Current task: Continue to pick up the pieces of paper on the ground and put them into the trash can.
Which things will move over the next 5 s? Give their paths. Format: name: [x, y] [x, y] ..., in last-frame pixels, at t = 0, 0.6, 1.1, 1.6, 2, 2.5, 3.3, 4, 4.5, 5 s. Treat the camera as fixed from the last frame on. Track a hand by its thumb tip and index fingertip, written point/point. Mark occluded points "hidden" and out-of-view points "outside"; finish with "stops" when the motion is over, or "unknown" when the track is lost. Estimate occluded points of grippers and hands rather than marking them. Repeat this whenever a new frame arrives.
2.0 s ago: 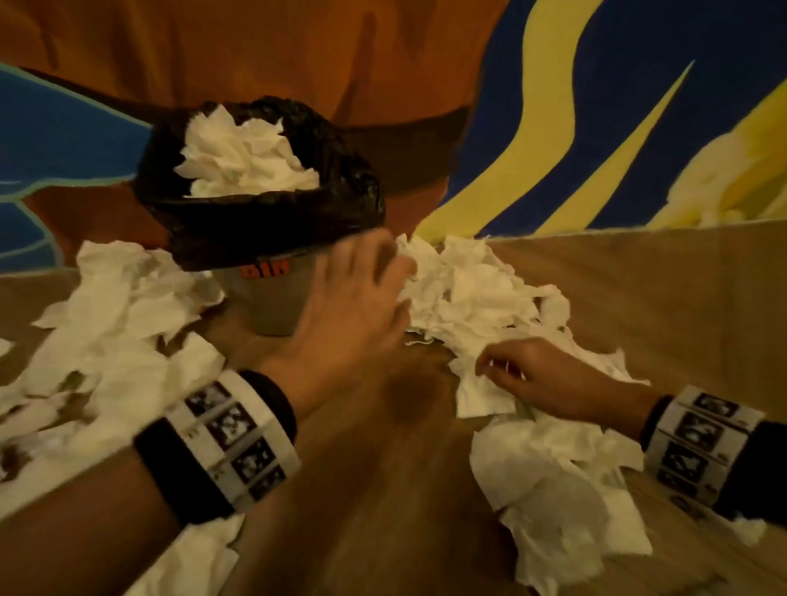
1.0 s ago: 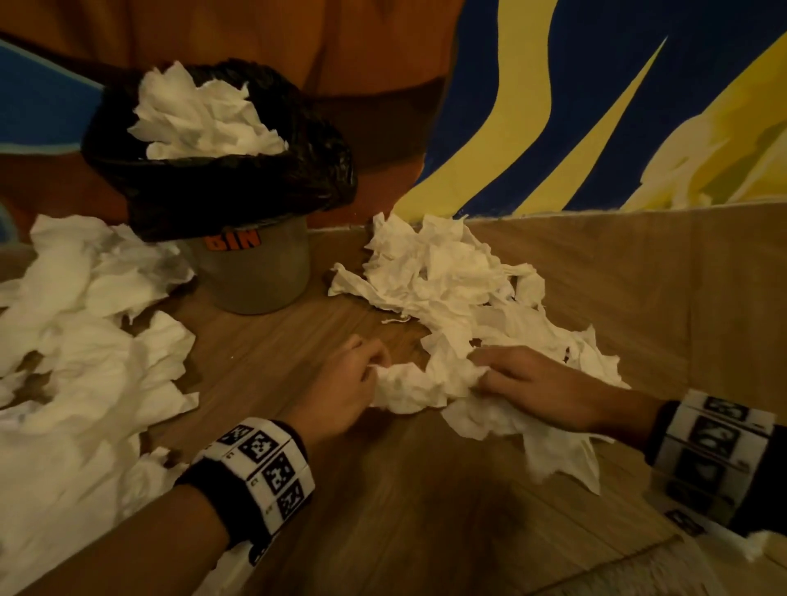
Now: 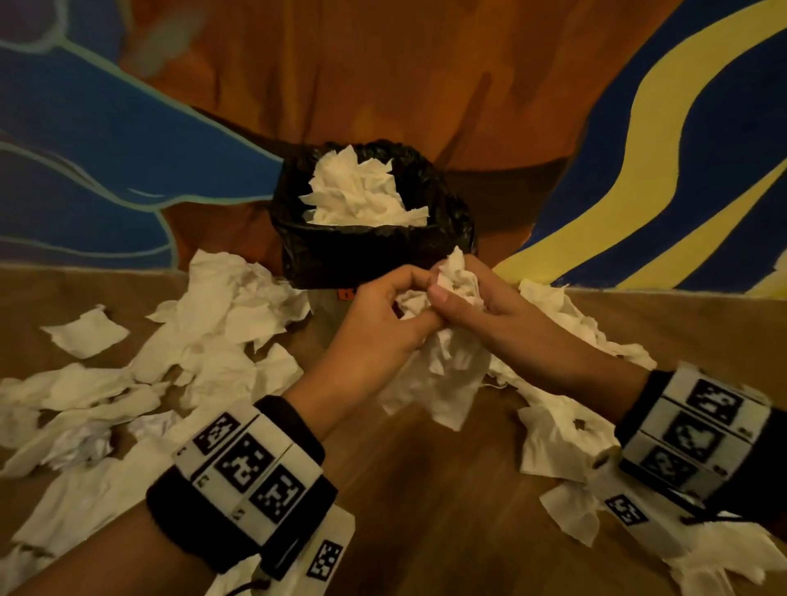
large crumpled white tissue bunch: [443, 344] [391, 133] [356, 193] [341, 197] [341, 197] hidden hidden hidden hidden hidden
small white tissue piece: hidden hidden hidden [552, 444] [552, 444] [546, 443] [416, 222] [332, 183] hidden hidden
torn white tissue piece: [572, 509] [572, 509] [572, 509] [572, 509] [572, 509] [597, 485] [554, 234] [366, 180] hidden hidden
left hand: [452, 304]/[456, 294] [368, 134]/[362, 109] [337, 201]/[345, 187] [468, 340]/[473, 296] [552, 453]/[559, 419] [541, 444]/[545, 401] [415, 205]/[416, 193] [319, 176]/[328, 179] [339, 219]/[333, 222] [439, 165]/[433, 143]
right hand: [429, 287]/[421, 277] [410, 106]/[415, 60] [371, 207]/[373, 215] [435, 144]/[422, 153] [607, 415]/[594, 412] [613, 483]/[577, 433] [548, 200]/[552, 196] [373, 208]/[383, 159] [361, 225]/[363, 225] [474, 149]/[472, 171]

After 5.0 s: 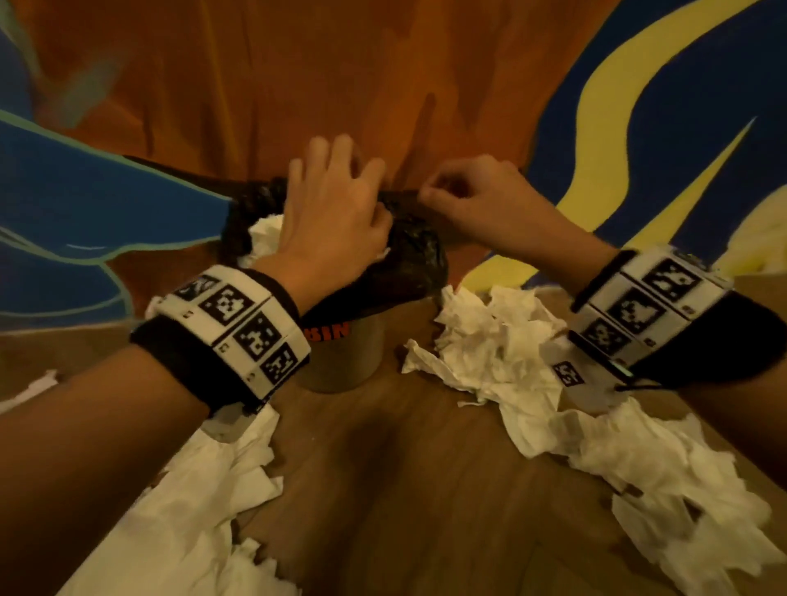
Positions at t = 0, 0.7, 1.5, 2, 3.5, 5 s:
crumpled white tissue bunch: [627, 445] [627, 445] [598, 378] [513, 295] [298, 241] [298, 241]
small rectangular tissue scrap: hidden hidden [509, 446] [509, 446] [509, 446] [445, 327]
ragged white tissue sheet: hidden hidden hidden [674, 509] [674, 509] [618, 382]
left hand: [386, 205]/[377, 182] [594, 493]/[634, 459] [537, 398]/[540, 398] [516, 308]/[516, 302] [355, 220]/[329, 207] [457, 337]/[463, 331]
right hand: [419, 187]/[420, 206] outside/[639, 519] [654, 399]/[644, 398] [520, 295]/[488, 301] [408, 165]/[409, 229] [563, 292]/[563, 330]

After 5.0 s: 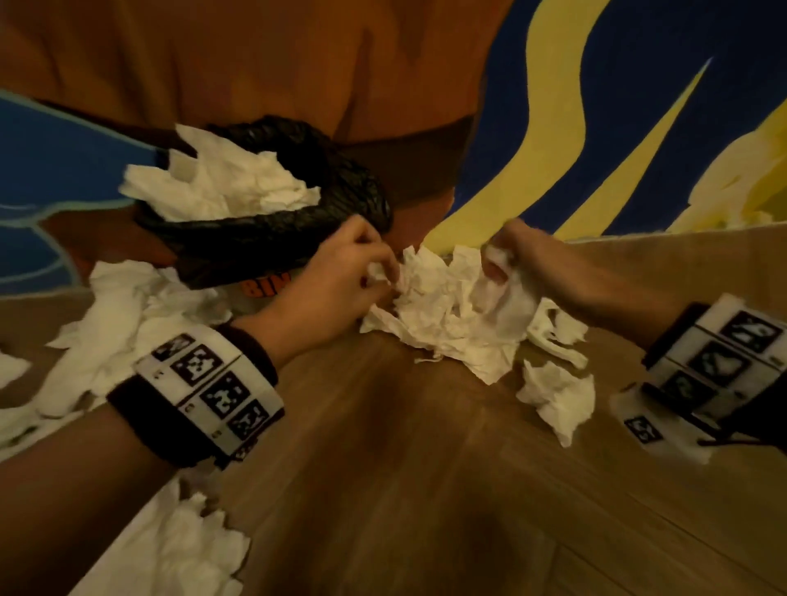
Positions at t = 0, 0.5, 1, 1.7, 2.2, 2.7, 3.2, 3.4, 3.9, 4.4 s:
small rectangular tissue scrap: [379, 273] [150, 169] hidden hidden hidden hidden hidden hidden hidden hidden
ragged white tissue sheet: [504, 295] [208, 153] [184, 161] hidden hidden hidden hidden hidden hidden hidden
twisted white tissue strip: hidden hidden hidden hidden [381, 315] [387, 336] [403, 266] [387, 258] [326, 240] [157, 84]
crumpled white tissue piece: [558, 398] [558, 398] [558, 398] [558, 398] [543, 409] [512, 325] [494, 343] [496, 317] [479, 290] [318, 98]
left hand: [391, 282]/[397, 276] [131, 173]/[148, 176] [242, 197]/[247, 201] [410, 262]/[404, 249] [417, 356]/[417, 315] [393, 364]/[390, 361] [397, 265]/[396, 254] [375, 248]/[374, 237] [315, 177]/[327, 173] [164, 105]/[162, 84]
right hand: [489, 228]/[490, 267] [283, 166]/[266, 118] [250, 196]/[261, 209] [514, 269]/[500, 280] [542, 419]/[535, 416] [495, 329]/[498, 317] [481, 353]/[483, 333] [483, 324]/[485, 308] [470, 274]/[477, 290] [315, 77]/[307, 62]

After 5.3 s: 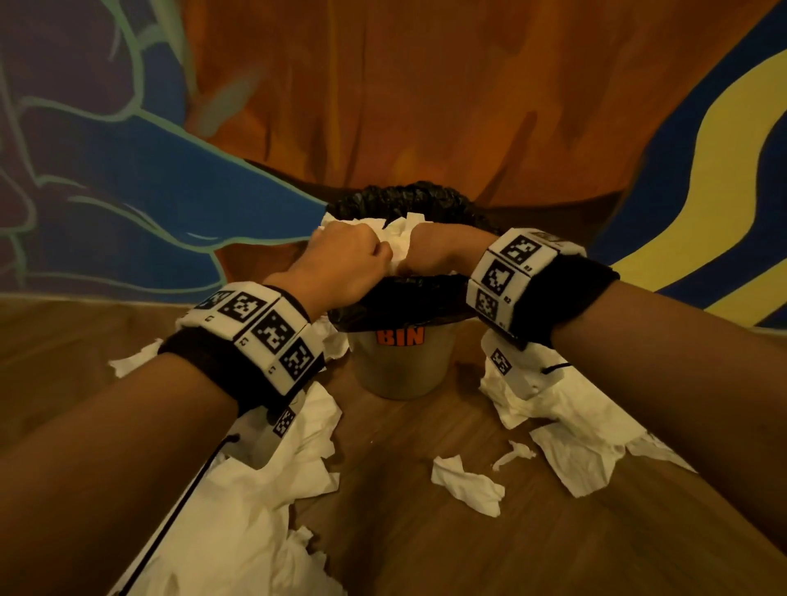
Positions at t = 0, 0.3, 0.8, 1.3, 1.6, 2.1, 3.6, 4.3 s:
small oblong tissue scrap: [469, 484] [469, 484] [469, 484] [455, 481] [478, 379] [344, 215] hidden hidden
tiny white tissue shred: [514, 455] [514, 455] [514, 455] [536, 504] [511, 343] [424, 212] hidden hidden
long white tissue strip: hidden hidden [508, 388] [508, 388] [508, 388] [508, 388] [508, 388] [530, 398]
left hand: [382, 237]/[363, 269] [390, 232]/[384, 212] [489, 496]/[517, 453] [457, 476]/[461, 468] [492, 378]/[491, 365] [347, 199]/[346, 199] [571, 323]/[564, 314] [539, 396]/[536, 370]
right hand: [399, 257]/[412, 255] [399, 229]/[417, 214] [525, 431]/[533, 428] [517, 495]/[512, 494] [527, 340]/[519, 338] [418, 222]/[418, 212] [620, 434]/[594, 375] [567, 439]/[570, 377]

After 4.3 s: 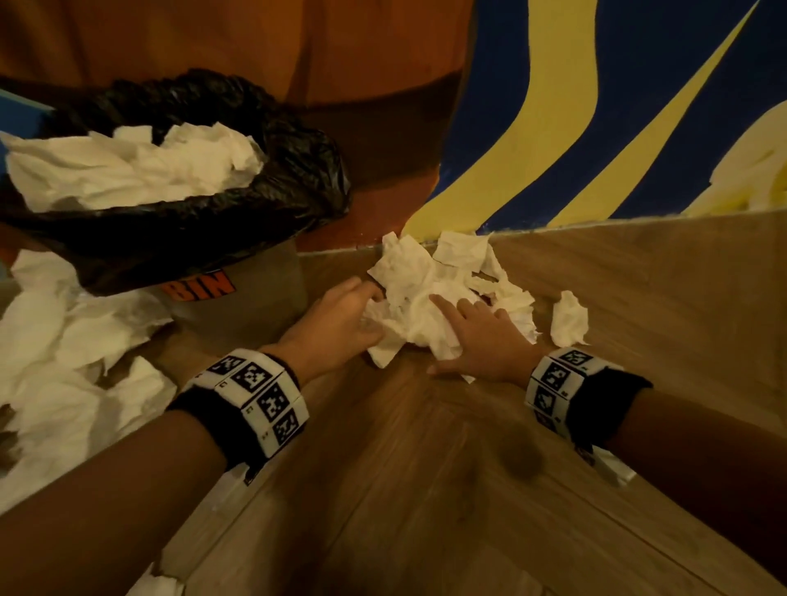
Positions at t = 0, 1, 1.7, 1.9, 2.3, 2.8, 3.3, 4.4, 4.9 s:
long white tissue strip: [384, 329] [28, 69] [111, 243] [115, 239] [107, 229] [98, 140] [152, 161] [152, 161] hidden
large white tissue wad: [440, 320] [308, 20] [57, 143] [77, 144] [124, 164] [134, 159] [151, 165] [151, 165] hidden
tapered white tissue strip: hidden hidden [286, 394] [286, 394] [286, 394] [286, 394] [286, 394] [314, 399] [34, 129]
crumpled white tissue piece: hidden hidden [351, 338] [351, 338] [351, 338] [351, 338] [351, 338] [382, 350] outside
left hand: [387, 326]/[385, 298] outside [93, 163]/[88, 162] [132, 175]/[104, 155] [120, 267]/[130, 176] [69, 126]/[71, 112] [72, 87]/[61, 130] [288, 397]/[310, 390] outside/[88, 66]
right hand: [428, 363]/[432, 298] [393, 48]/[370, 32] [159, 176]/[159, 133] [161, 186]/[184, 190] [162, 156]/[203, 165] [180, 170]/[152, 141] [201, 73]/[174, 107] [391, 337]/[377, 334] outside

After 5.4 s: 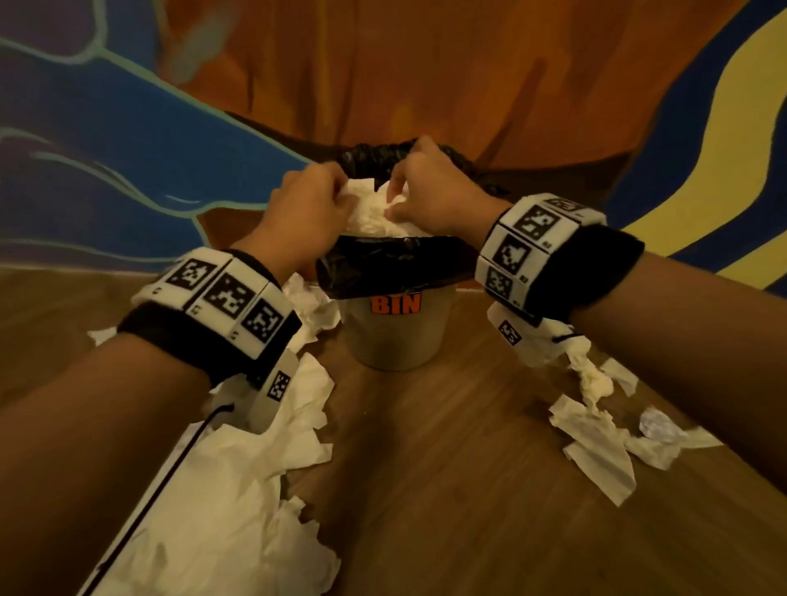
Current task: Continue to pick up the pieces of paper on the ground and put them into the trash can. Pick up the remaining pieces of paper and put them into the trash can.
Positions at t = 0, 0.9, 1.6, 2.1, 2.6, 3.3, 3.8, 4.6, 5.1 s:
folded white tissue sheet: [596, 449] [596, 449] [576, 429] [573, 373] [371, 168] hidden hidden hidden hidden
small crumpled tissue scrap: [724, 400] [724, 400] [730, 387] [719, 334] [485, 181] hidden hidden hidden hidden
twisted cream tissue wad: [593, 381] [593, 381] [593, 381] [593, 381] [593, 381] [593, 381] [593, 381] [577, 428] [481, 231]
white tissue strip with paper ball: [660, 439] [660, 439] [660, 439] [660, 439] [660, 439] [660, 439] [660, 439] [667, 442] [550, 140]
left hand: [351, 192]/[343, 193] [518, 201]/[477, 161] [612, 482]/[605, 453] [556, 380]/[568, 364] [352, 174]/[365, 136] [445, 163]/[418, 155] [593, 372]/[597, 341] [575, 452]/[575, 420] [478, 250]/[517, 205]
right hand: [384, 209]/[393, 194] [591, 223]/[568, 229] [682, 395]/[681, 380] [714, 332]/[705, 308] [466, 183]/[450, 187] [577, 141]/[544, 195] [642, 473]/[617, 423] [681, 431]/[664, 441] [541, 133]/[546, 116]

